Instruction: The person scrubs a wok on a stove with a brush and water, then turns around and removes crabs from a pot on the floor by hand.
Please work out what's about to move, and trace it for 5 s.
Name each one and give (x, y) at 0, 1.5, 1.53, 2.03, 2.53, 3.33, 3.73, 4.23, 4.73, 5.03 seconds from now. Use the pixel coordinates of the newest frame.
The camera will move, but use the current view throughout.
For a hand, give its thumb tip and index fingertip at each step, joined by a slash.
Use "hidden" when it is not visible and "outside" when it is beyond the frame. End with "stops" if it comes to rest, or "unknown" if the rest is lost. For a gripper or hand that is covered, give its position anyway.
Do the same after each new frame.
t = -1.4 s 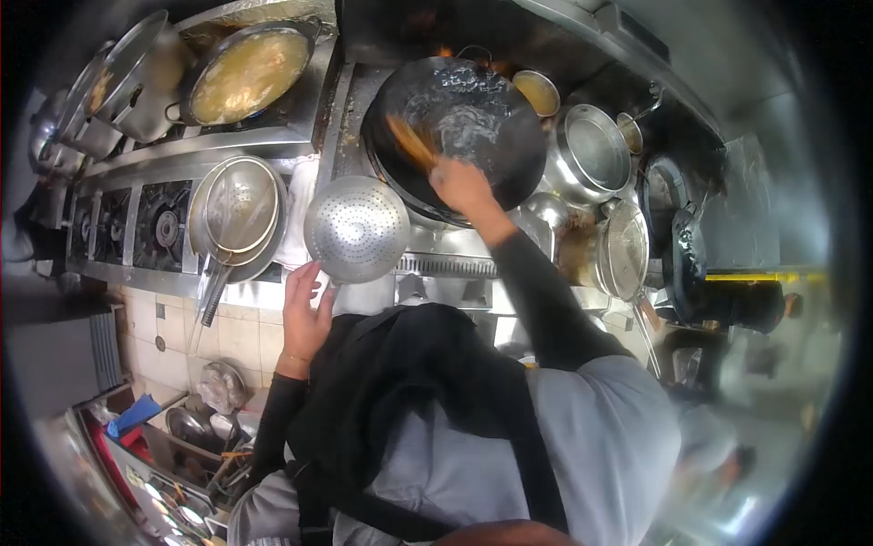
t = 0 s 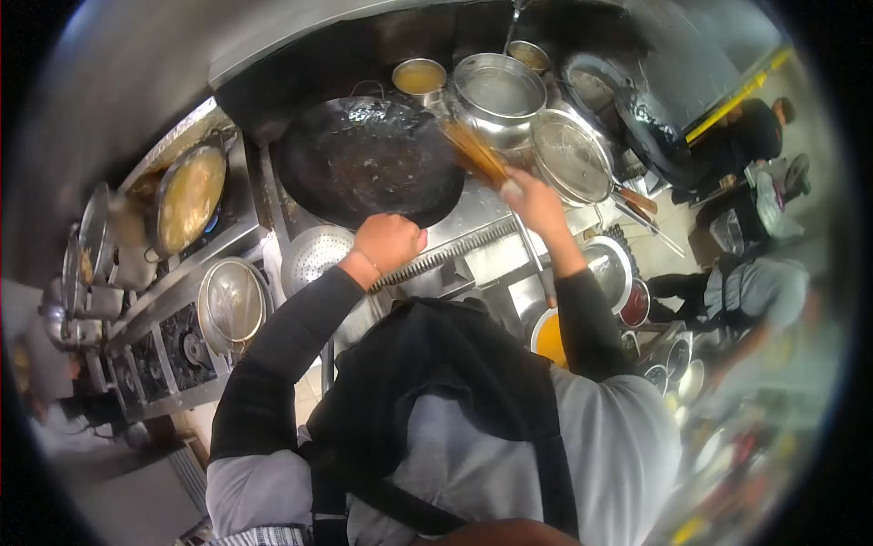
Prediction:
large black wok: (370, 161) (351, 160) (351, 158) (360, 152) stops
bamboo wok brush: (484, 161) (481, 222) stops
long steel ladle with wooden grip: (529, 246) (529, 246) (540, 200) (513, 144) (474, 117) (446, 117) (432, 143) (411, 186) (384, 245) (417, 190)
left hand: (425, 236)/(404, 243) (410, 226)/(395, 236) (409, 222)/(394, 232) (422, 205)/(420, 195) (456, 489)/(464, 520) (380, 295)/(369, 303) (320, 364)/(316, 376) (347, 331)/(341, 338) (399, 249)/(392, 220) (398, 222)/(395, 224)
right hand: (507, 197)/(510, 176) (516, 247)/(523, 232) (521, 246)/(530, 232) (508, 205)/(521, 186) (509, 114)/(509, 119) (508, 160)/(511, 137) (502, 111)/(500, 101) (548, 114)/(547, 112) (471, 184)/(464, 174) (507, 151)/(508, 128)

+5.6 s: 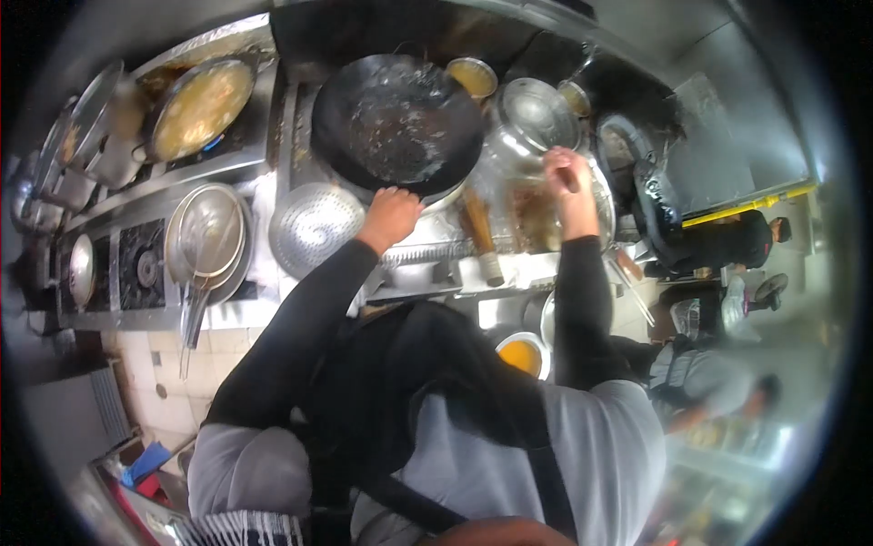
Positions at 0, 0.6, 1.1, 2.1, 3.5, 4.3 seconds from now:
long steel ladle with wooden grip: (551, 143) (506, 167) (536, 133) (552, 127) (538, 133) (486, 168)
left hand: (421, 209)/(412, 208) (406, 224)/(408, 204) (345, 286)/(343, 258) (336, 290)/(337, 268) (420, 209)/(412, 209) (332, 360)/(323, 345)
right hand: (559, 147)/(561, 152) (519, 212)/(523, 183) (540, 138)/(539, 140) (539, 154)/(545, 146) (538, 135)/(537, 137) (499, 245)/(508, 213)

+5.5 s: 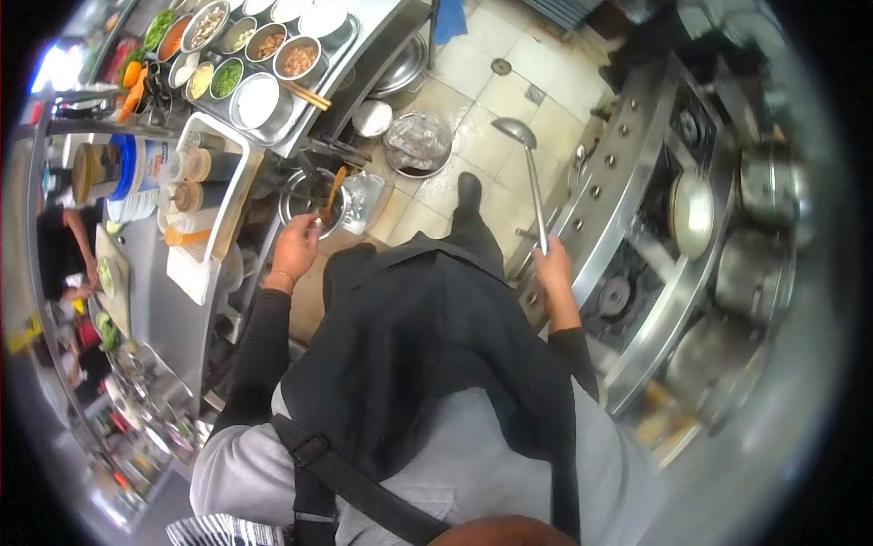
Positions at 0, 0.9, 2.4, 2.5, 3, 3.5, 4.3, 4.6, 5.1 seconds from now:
long steel ladle with wooden grip: (532, 184) (567, 179) (446, 95) (445, 97) (480, 177) (483, 194) (481, 201) (478, 205) (476, 195)
round white lidded tub: (371, 119) (371, 119) (371, 119) (371, 119) (371, 119) (371, 126) (399, 230) stops
left hand: (318, 231)/(318, 217) (381, 229)/(376, 222) (431, 202)/(428, 203) (450, 177)/(440, 176) (479, 162)/(476, 164) (488, 172)/(485, 178) (484, 181)/(482, 187) (482, 185)/(480, 190) (478, 179)/(475, 184)
right hand: (536, 250)/(544, 242) (590, 200)/(593, 200) (477, 85)/(470, 82) (475, 80)/(464, 78) (442, 116)/(433, 116) (364, 136)/(353, 126) (373, 144)/(368, 140) (362, 136)/(356, 136) (370, 135)/(371, 134)

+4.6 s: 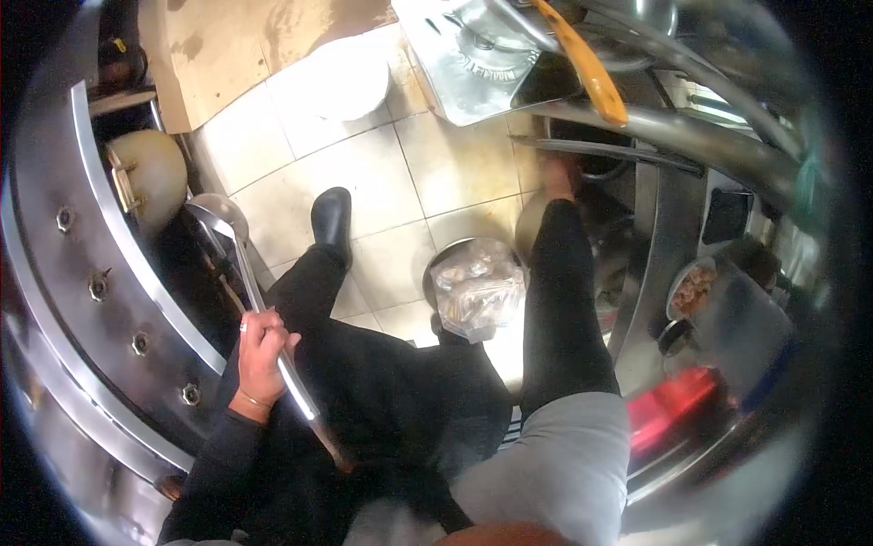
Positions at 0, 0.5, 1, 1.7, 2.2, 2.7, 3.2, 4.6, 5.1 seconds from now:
long steel ladle with wooden grip: (259, 306) (277, 317) (290, 317) (299, 317) (288, 319) (392, 298) (505, 253) (470, 271) (495, 357)
steel basin of shellfish in water: (589, 139) (576, 154) (571, 159) (530, 174) (472, 194) (466, 201) stops
scoop of shellfish: hidden hidden hidden hidden hidden hidden hidden (467, 204) (495, 245)
left hand: (294, 335)/(282, 337) (307, 336)/(297, 337) (319, 340)/(310, 339) (327, 342)/(318, 340) (317, 343)/(308, 341) (405, 354)/(422, 330) (441, 215)/(438, 207) (455, 187)/(450, 181) (515, 232)/(482, 209)
right hand: (546, 153)/(554, 145) (539, 166)/(537, 166) (535, 176)/(533, 178) (483, 201)/(485, 198) (412, 214)/(416, 210) (424, 392)/(433, 361) (509, 325)/(518, 292) (442, 341)/(469, 313) (476, 418)/(501, 380)

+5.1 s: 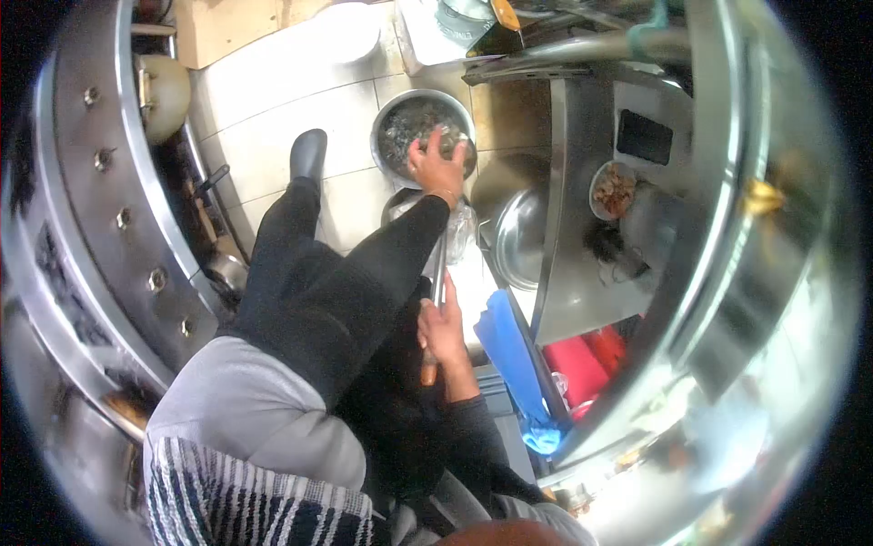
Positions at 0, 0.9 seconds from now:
long steel ladle with wooden grip: (442, 246) (380, 346)
scoop of shellfish: (445, 149) (287, 134)
left hand: (463, 147)/(438, 129) (342, 99)/(285, 94)
right hand: (423, 305)/(447, 273) (399, 456)/(419, 387)

